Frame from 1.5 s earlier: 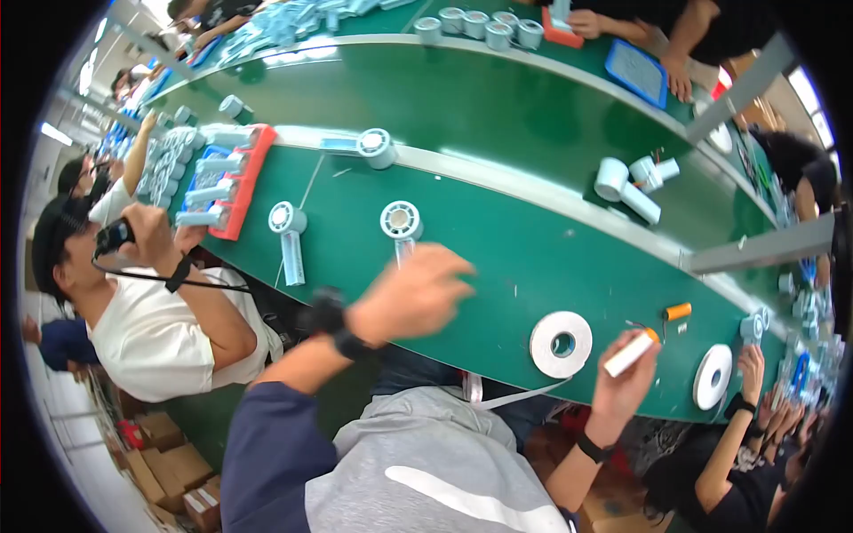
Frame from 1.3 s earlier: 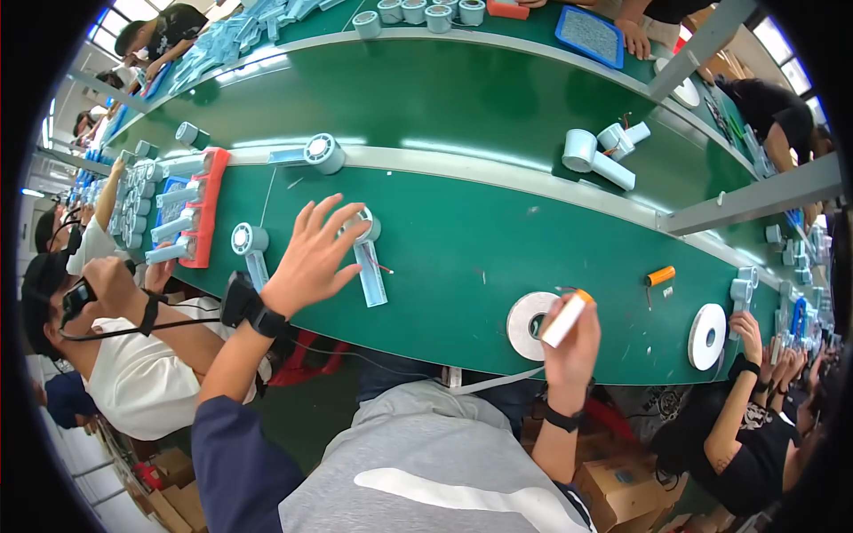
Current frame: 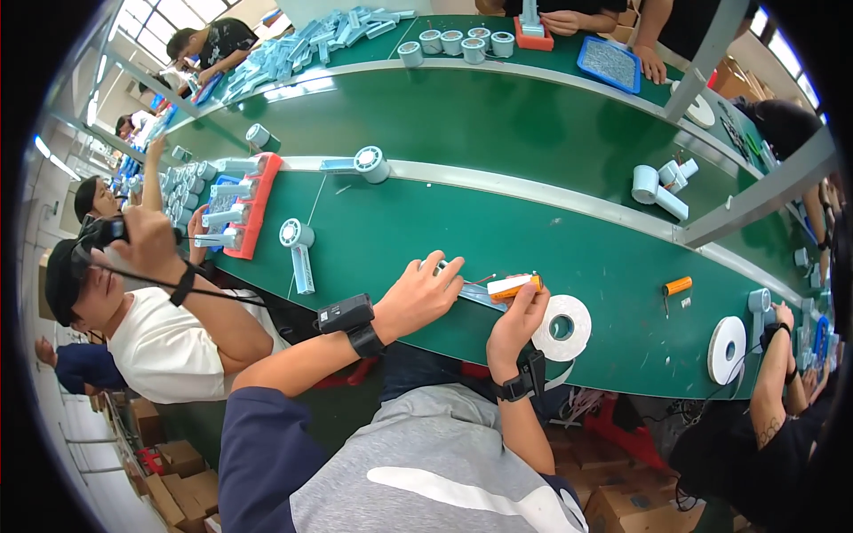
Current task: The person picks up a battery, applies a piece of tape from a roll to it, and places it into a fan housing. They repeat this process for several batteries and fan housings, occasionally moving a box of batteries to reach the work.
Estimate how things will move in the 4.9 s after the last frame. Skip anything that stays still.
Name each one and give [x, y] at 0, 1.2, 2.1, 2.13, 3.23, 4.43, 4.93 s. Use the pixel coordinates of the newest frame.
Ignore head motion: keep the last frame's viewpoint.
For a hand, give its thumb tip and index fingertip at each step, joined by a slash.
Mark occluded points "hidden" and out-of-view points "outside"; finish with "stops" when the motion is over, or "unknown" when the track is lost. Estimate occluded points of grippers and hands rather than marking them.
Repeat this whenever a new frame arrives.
orange battery: [514, 286] [522, 311] hidden hidden [544, 140] [658, 174] [658, 174]
light blue fan housing: [469, 290] [448, 294] [466, 297] [466, 298] [528, 149] [645, 188] [645, 188]
white tape roll: [561, 328] [561, 328] [561, 328] [561, 328] [561, 328] [537, 291] [541, 317]
left hand: [447, 297]/[449, 282] [476, 289]/[463, 284] [491, 287]/[478, 284] [490, 287]/[477, 285] [528, 164]/[502, 136] [507, 316]/[521, 292] [521, 339]/[532, 319]
right hand: [533, 285]/[523, 279] [521, 323]/[532, 307] [507, 311]/[506, 306] [509, 312]/[508, 306] [657, 328]/[658, 325] [530, 431]/[536, 437] [535, 384]/[540, 377]

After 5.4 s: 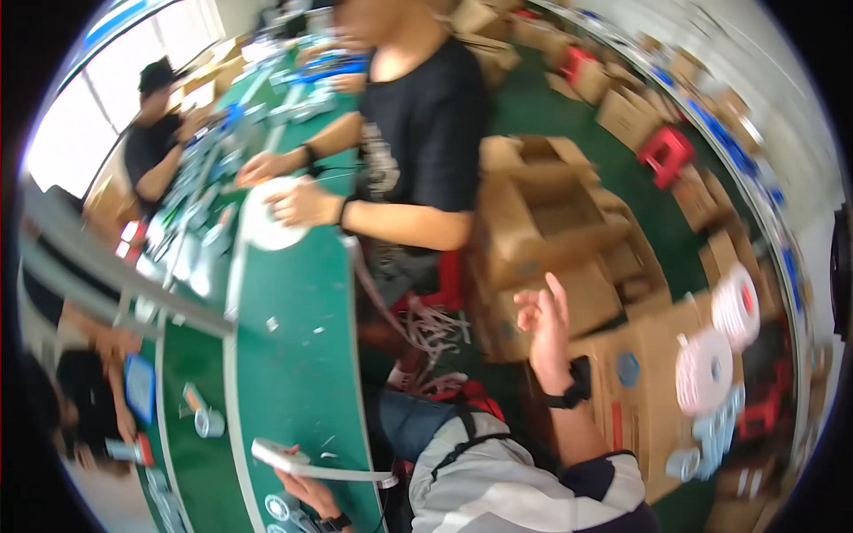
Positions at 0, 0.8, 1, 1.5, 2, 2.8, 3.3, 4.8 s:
white tape roll: [281, 456] [305, 478] [293, 485] [302, 483] [284, 456] [279, 451] stops
left hand: [293, 466]/[280, 451] [340, 476]/[316, 480] [331, 481]/[310, 490] [335, 480]/[314, 488] [303, 470]/[283, 457] [398, 437]/[391, 425] [403, 433]/[398, 425] [367, 481]/[363, 473]
right hand: [530, 296]/[535, 274] [372, 467]/[377, 466] [399, 458]/[406, 457] [399, 451]/[407, 451] [462, 292]/[467, 296] [565, 244]/[566, 248] [572, 243]/[574, 247] [518, 256]/[527, 263]

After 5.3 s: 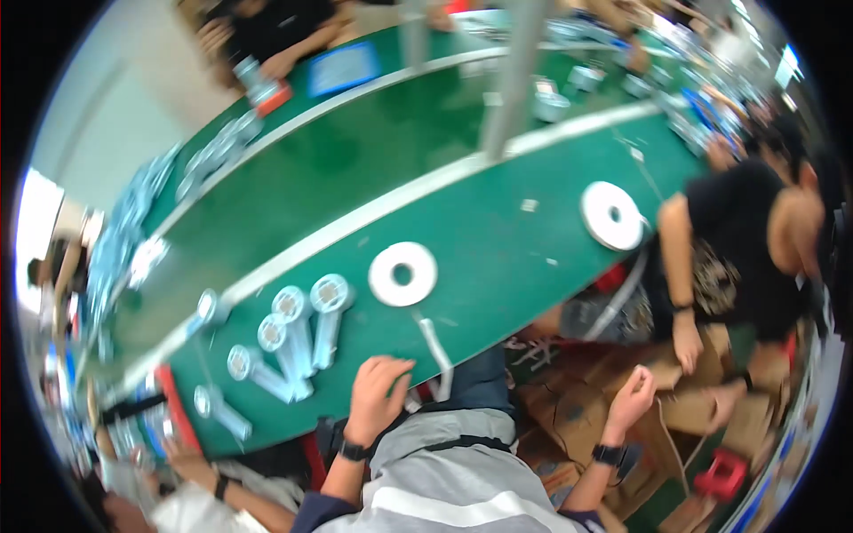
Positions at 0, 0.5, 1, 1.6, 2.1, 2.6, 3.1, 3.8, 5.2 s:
white tape roll: [403, 273] [412, 269] [422, 280] [386, 315] [394, 323] [407, 322] [409, 328] [415, 329] [427, 330]
small cardboard battery box: hidden [524, 217] [524, 217] [524, 217] [524, 217] [529, 214] [516, 202] stops
left hand: [402, 377]/[410, 366] [393, 299]/[408, 276] [409, 282]/[389, 267] [394, 308]/[385, 287] [406, 313]/[398, 291] [417, 313]/[406, 291] [416, 318]/[406, 293] [418, 320]/[410, 293] [422, 323]/[415, 297]
right hand: [636, 370]/[635, 371] [428, 331]/[441, 331] [432, 345]/[440, 347] [437, 370]/[444, 368] [451, 349]/[454, 350] [592, 213]/[594, 214] [589, 253]/[567, 269] [558, 277]/[536, 277] [502, 193]/[502, 168]

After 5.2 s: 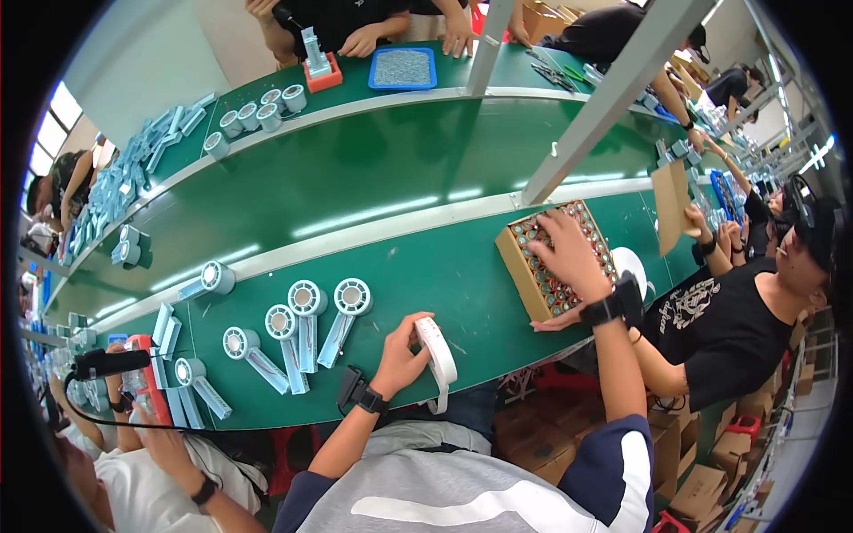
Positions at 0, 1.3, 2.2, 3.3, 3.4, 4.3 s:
bunch of orange batteries: hidden [539, 187] [457, 270] stops
right hand: [535, 237]/[540, 213] [583, 165]/[586, 156] [562, 264]/[555, 247] [561, 268]/[563, 258] [555, 269]/[556, 253] [572, 257]/[573, 248]

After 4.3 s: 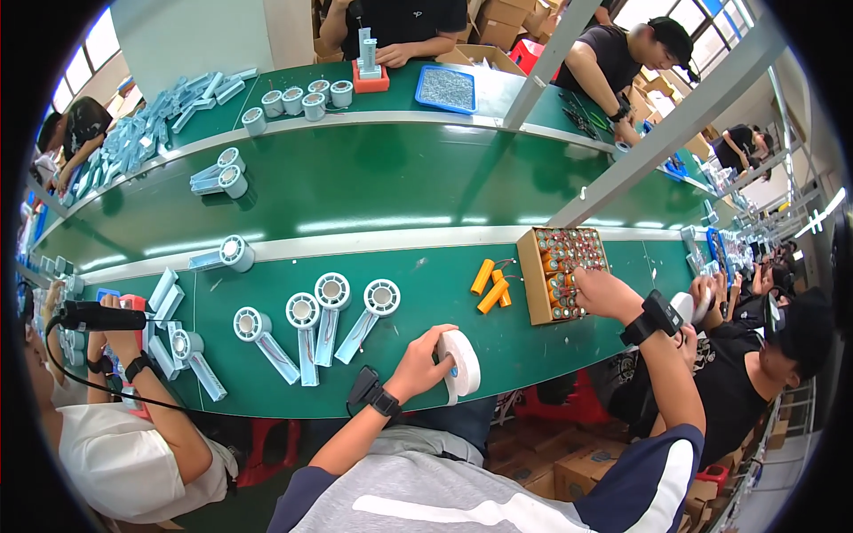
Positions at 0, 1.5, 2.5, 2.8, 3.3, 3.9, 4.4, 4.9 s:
white tape roll: [458, 362] [456, 361] [462, 364] [463, 364] [450, 367] [408, 379] [425, 384] [427, 380]
bunch of orange batteries: hidden hidden hidden hidden [489, 273] [446, 267] stops
left hand: [450, 356]/[454, 328] [450, 355]/[452, 327] [453, 357]/[456, 328] [454, 358]/[458, 328] [444, 359]/[446, 331] [407, 370]/[399, 345] [415, 376]/[410, 350] [415, 375]/[411, 347]
right hand: [583, 293]/[585, 285] [551, 276]/[561, 276] [576, 284]/[585, 294] [595, 287]/[599, 293] [522, 257]/[519, 263] [516, 302]/[528, 308] [504, 356]/[509, 345] [496, 332]/[503, 315]

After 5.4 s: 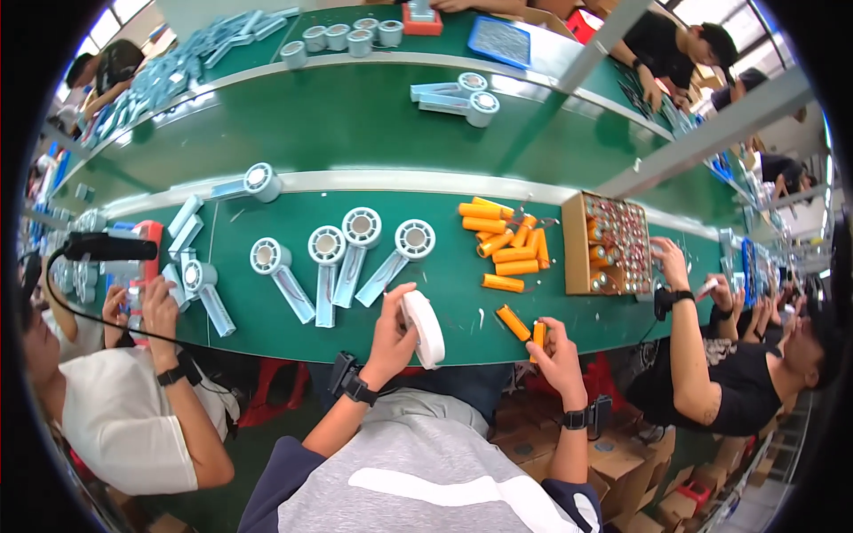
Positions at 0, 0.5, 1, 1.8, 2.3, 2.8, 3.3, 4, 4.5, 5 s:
white tape roll: [422, 328] [420, 327] [452, 350] [475, 319] [461, 304] stops
light blue fan housing: [400, 257] [400, 257] [400, 257] [400, 257] [400, 257] [413, 285] [410, 288] [417, 309] stops
orange battery: [537, 341] [595, 311] [496, 349] [603, 165] [564, 352] [551, 341] [526, 366] [465, 336] [403, 327] [408, 322]
left hand: [419, 322]/[414, 284] [419, 323]/[413, 284] [442, 344]/[457, 308] [470, 324]/[479, 292] [399, 307]/[393, 274] [405, 289]/[413, 266] [399, 289]/[396, 270] [419, 294]/[413, 286] [422, 284]/[426, 272] [425, 284]/[429, 275]
right hand: [535, 341]/[544, 322] [598, 305]/[603, 302] [492, 330]/[491, 316] [604, 152]/[609, 149] [567, 342]/[566, 332] [554, 329]/[554, 317] [529, 344]/[532, 333] [488, 321]/[505, 302] [447, 321]/[451, 306] [447, 331]/[435, 295]

